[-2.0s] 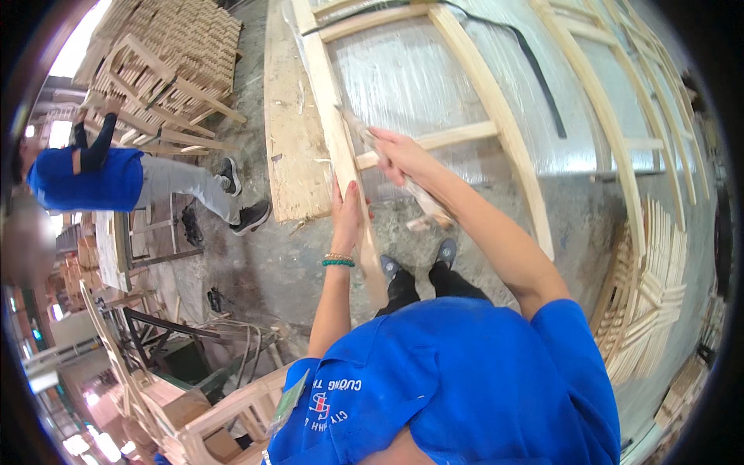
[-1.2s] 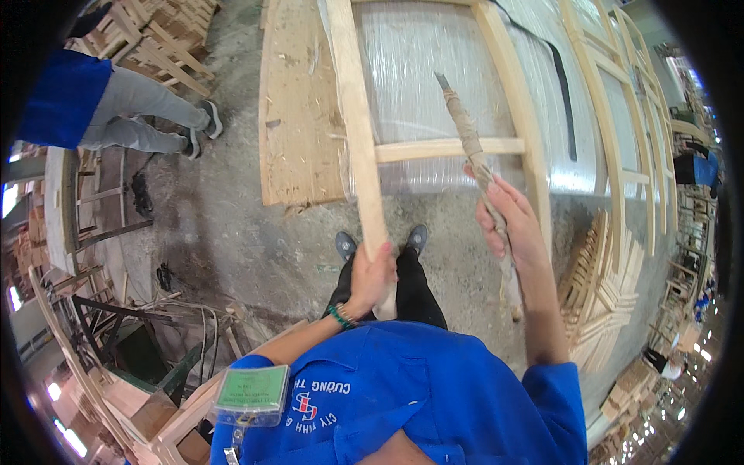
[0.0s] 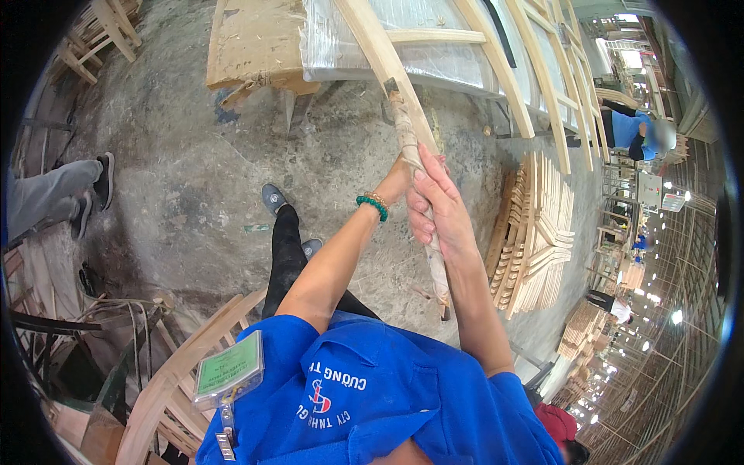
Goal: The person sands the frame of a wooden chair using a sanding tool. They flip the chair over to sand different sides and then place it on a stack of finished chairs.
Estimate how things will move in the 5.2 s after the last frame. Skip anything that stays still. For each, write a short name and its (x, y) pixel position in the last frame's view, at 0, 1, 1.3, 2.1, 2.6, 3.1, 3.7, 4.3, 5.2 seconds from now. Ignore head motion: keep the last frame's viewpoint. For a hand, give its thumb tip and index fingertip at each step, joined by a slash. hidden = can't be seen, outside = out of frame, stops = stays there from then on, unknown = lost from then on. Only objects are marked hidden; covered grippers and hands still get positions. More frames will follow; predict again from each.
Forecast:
cloth-wrapped scraping tool: (422, 192) (419, 187) (415, 186) (425, 189) (430, 171) (430, 180) (466, 191) (483, 224) (348, 94)
wooden chair frame with black strap: (424, 26) (429, 35) (428, 35) (430, 34) (437, 39) (432, 27) outside outside (411, 11)
left hand: (435, 158)/(440, 158) (436, 167)/(445, 159) (436, 170)/(443, 160) (435, 162)/(438, 156) (435, 166)/(437, 158) (434, 167)/(436, 159) (469, 167)/(463, 173) outside (306, 50)/(328, 26)
right hand: (422, 176)/(421, 148) (420, 169)/(417, 148) (417, 167)/(416, 145) (427, 167)/(423, 146) (428, 153)/(419, 132) (432, 163)/(424, 142) (472, 199)/(453, 174) (489, 229)/(480, 211) (375, 87)/(397, 90)

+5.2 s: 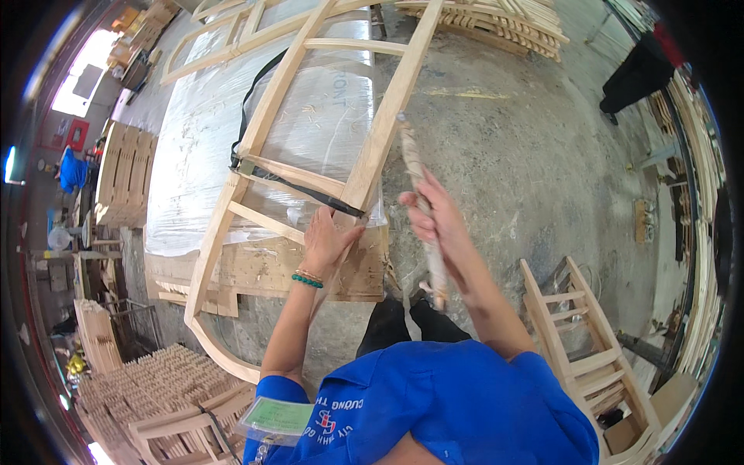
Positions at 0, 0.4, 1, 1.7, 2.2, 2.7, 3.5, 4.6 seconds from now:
cloth-wrapped scraping tool: (423, 203) (328, 187) (331, 163) (332, 151) (328, 134) (321, 139) (356, 150) (328, 145)
wooden chair frame with black strap: (312, 145) (295, 150) (293, 150) (298, 147) (303, 149) (299, 149) (310, 145) (301, 146)
left hand: (359, 229)/(333, 212) (350, 227)/(337, 203) (354, 226)/(343, 212) (356, 227)/(345, 210) (365, 238)/(349, 205) stops
right hand: (422, 186)/(413, 164) (337, 153)/(348, 140) (349, 130)/(346, 135) (348, 124)/(346, 129) (351, 114)/(348, 112) (352, 114)/(346, 111) (366, 126)/(369, 123) (347, 121)/(346, 121)

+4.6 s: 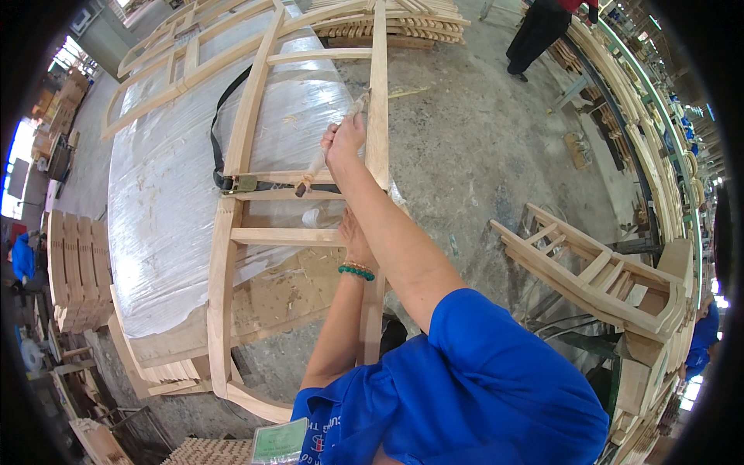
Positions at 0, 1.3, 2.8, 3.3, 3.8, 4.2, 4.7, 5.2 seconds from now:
cloth-wrapped scraping tool: (332, 142) (539, 130) (389, 66) (302, 120) (297, 135) (295, 142) stops
wooden chair frame with black strap: (300, 151) (284, 158) (291, 190) (280, 187) (278, 190) (279, 193) (276, 149) (253, 41)
left hand: (390, 221)/(364, 195) (329, 242)/(300, 228) (303, 262)/(302, 287) (278, 271)/(281, 286) (287, 282)/(296, 287) (285, 287)/(293, 291) (278, 297)/(285, 296) (211, 137)/(221, 143)
right hand: (347, 114)/(347, 114) (537, 135)/(533, 126) (397, 64)/(381, 76) (303, 129)/(281, 136) (310, 141)/(287, 144) (304, 120)/(286, 114) (315, 67)/(324, 73) outside/(350, 8)

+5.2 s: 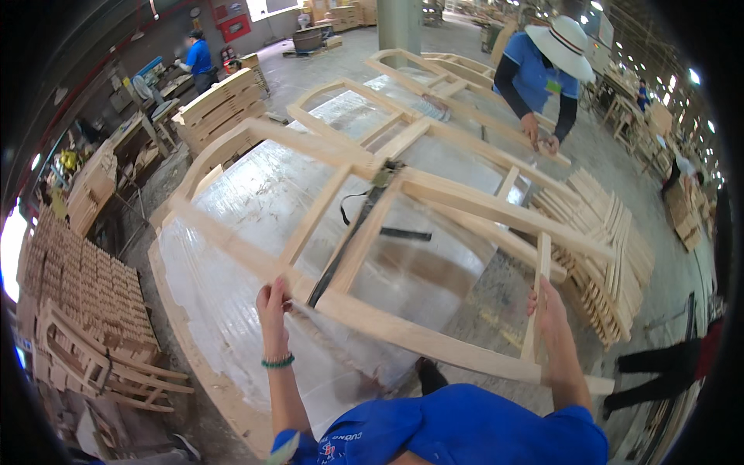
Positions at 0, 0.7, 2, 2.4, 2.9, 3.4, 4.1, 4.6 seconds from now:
wooden chair frame with black strap: (389, 250) (432, 143) stops
left hand: (278, 279)/(284, 289) (392, 162)/(388, 157) outside outside outside outside unknown
right hand: (544, 274)/(536, 285) (535, 172)/(529, 169) outside outside unknown

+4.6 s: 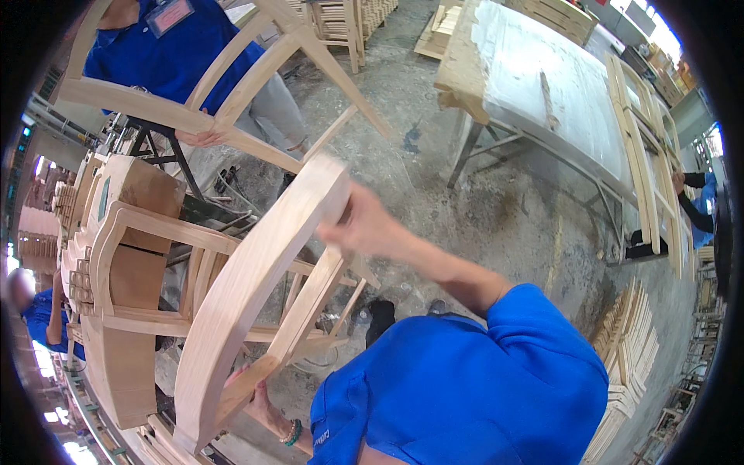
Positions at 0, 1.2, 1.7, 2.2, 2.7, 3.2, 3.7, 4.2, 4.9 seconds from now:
wooden chair back frame: (305, 314) (526, 188) (528, 175) (513, 142) (433, 64) (361, 20) outside outside outside
left hand: (256, 379)/(235, 371) (516, 159)/(499, 141) (508, 128)/(489, 105) (508, 62)/(491, 46) outside outside outside outside outside
right hand: (316, 231)/(310, 193) (632, 199)/(638, 194) (624, 180)/(629, 178) (613, 166)/(615, 158) (541, 89)/(536, 72) (433, 1)/outside outside outside (397, 68)/(401, 73)

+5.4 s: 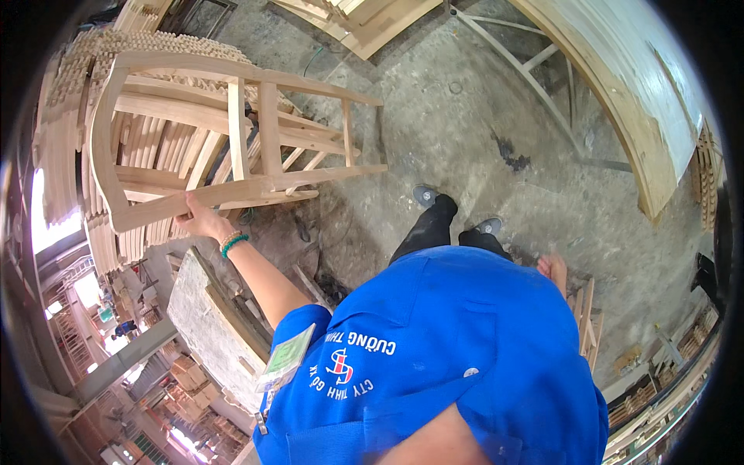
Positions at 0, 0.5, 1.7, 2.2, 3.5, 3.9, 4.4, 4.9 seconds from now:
wooden chair back frame: (262, 130) (304, 132) stops
left hand: (192, 190)/(183, 200) (418, 241)/(412, 236) (598, 240)/(593, 230) (638, 268)/(634, 254) (697, 312)/(702, 292) unknown
right hand: (553, 253)/(552, 251) (569, 300)/(565, 292) (562, 369)/(560, 367) (575, 406)/(567, 414) unknown

